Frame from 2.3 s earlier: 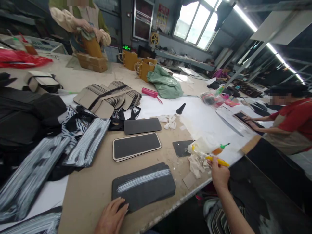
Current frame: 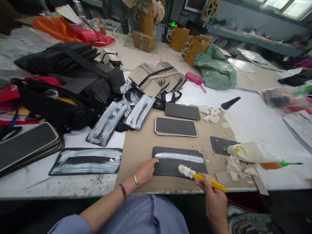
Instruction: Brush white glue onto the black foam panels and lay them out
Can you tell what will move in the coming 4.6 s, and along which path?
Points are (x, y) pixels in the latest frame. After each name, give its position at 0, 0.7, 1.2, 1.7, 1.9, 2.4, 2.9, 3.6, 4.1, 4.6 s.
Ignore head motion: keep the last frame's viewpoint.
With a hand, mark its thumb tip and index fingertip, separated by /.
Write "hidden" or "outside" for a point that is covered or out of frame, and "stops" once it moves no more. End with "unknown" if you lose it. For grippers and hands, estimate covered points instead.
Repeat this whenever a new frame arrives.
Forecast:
yellow-handled glue brush: hidden (218, 186) (212, 178) (206, 167) (204, 167) (166, 169) (158, 171) (182, 170) (223, 175) (201, 175)
left hand: (152, 167)/(159, 165) (150, 172)/(159, 169) (153, 174)/(160, 170) (153, 173)/(159, 172) (153, 173)/(159, 172) (157, 173)/(161, 171) (157, 172)/(159, 172) (156, 172)/(154, 176) (154, 172)/(156, 177) (157, 165)/(154, 166)

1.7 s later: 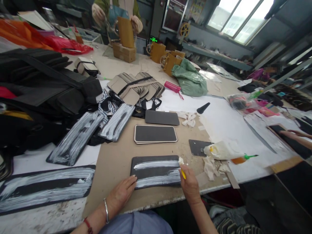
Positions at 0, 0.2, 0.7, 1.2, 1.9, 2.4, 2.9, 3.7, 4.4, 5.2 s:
yellow-handled glue brush: (183, 172) (181, 172) (141, 181) (132, 185) (159, 178) (197, 177) (179, 180) (146, 188) (207, 180) (194, 179)
black foam panel: (156, 172) (156, 172) (156, 172) (156, 172) (156, 172) (156, 172) (156, 172) (156, 172) (160, 171) (177, 139)
left hand: (130, 187)/(137, 184) (130, 187)/(137, 185) (135, 186)/(139, 183) (134, 185)/(138, 184) (133, 186)/(132, 190) (132, 186)/(134, 191) (134, 177)/(131, 179) (137, 175)/(134, 177) (140, 174)/(137, 177) (159, 134)/(157, 132)
right hand: (181, 172)/(179, 166) (178, 174)/(175, 167) (141, 184)/(134, 178) (135, 185)/(127, 180) (158, 175)/(158, 174) (197, 175)/(196, 175) (181, 179)/(179, 178) (146, 191)/(142, 186) (207, 177)/(204, 177) (203, 174)/(193, 176)

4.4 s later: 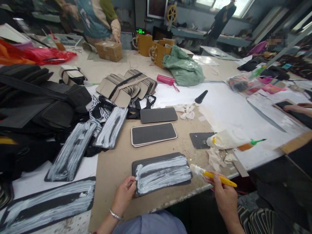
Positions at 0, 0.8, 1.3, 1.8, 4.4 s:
yellow-handled glue brush: (213, 176) (197, 179) hidden hidden (198, 162)
black foam panel: (162, 173) (175, 137) (195, 121) stops
left hand: (140, 181)/(138, 183) (153, 137)/(151, 133) (185, 124)/(187, 123) (158, 142)/(157, 145) (141, 192)/(145, 189)
right hand: (212, 173)/(209, 172) (206, 173)/(196, 175) unknown

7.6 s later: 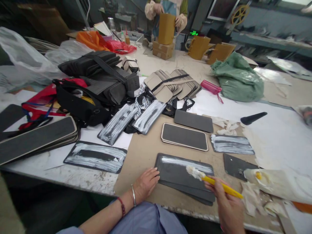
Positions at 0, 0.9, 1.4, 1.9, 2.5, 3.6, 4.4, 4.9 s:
yellow-handled glue brush: (213, 182) (177, 183) (190, 189) (240, 207) (210, 190) (210, 187) (184, 179) (176, 165)
left hand: (156, 181)/(160, 178) (150, 181)/(158, 178) (149, 182)/(159, 179) (148, 182)/(159, 179) (147, 181)/(159, 179) (148, 183)/(162, 178) (149, 185)/(160, 179) (151, 185)/(160, 179)
right hand: (216, 183)/(212, 179) (180, 182)/(178, 181) (193, 187)/(190, 186) (246, 205)/(241, 203) (207, 191)/(205, 183) (210, 190)/(206, 181) (186, 180)/(183, 176) (182, 164)/(179, 163)

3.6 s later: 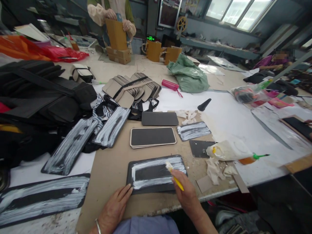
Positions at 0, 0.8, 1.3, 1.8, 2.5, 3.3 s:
yellow-handled glue brush: (175, 177) (153, 180) (143, 169) (164, 178) (169, 186) (172, 187)
left hand: (120, 200)/(135, 188) (123, 201)/(134, 189) (125, 201)/(134, 189) (125, 201)/(134, 189) (127, 172)/(131, 162) (132, 172)/(131, 176)
right hand: (176, 180)/(171, 173) (153, 180)/(153, 177) (147, 166)/(148, 166) (164, 178)/(165, 176) (167, 190)/(166, 181) (170, 191)/(168, 182)

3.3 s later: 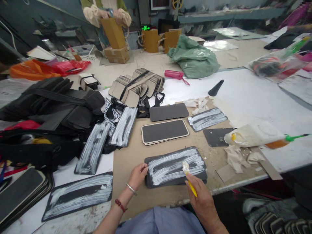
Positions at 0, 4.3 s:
yellow-handled glue brush: (190, 180) (236, 161)
black foam panel: (175, 166) (167, 109)
left hand: (148, 168)/(148, 172) (153, 190)/(157, 182)
right hand: (188, 184)/(185, 175) (229, 159)/(225, 159)

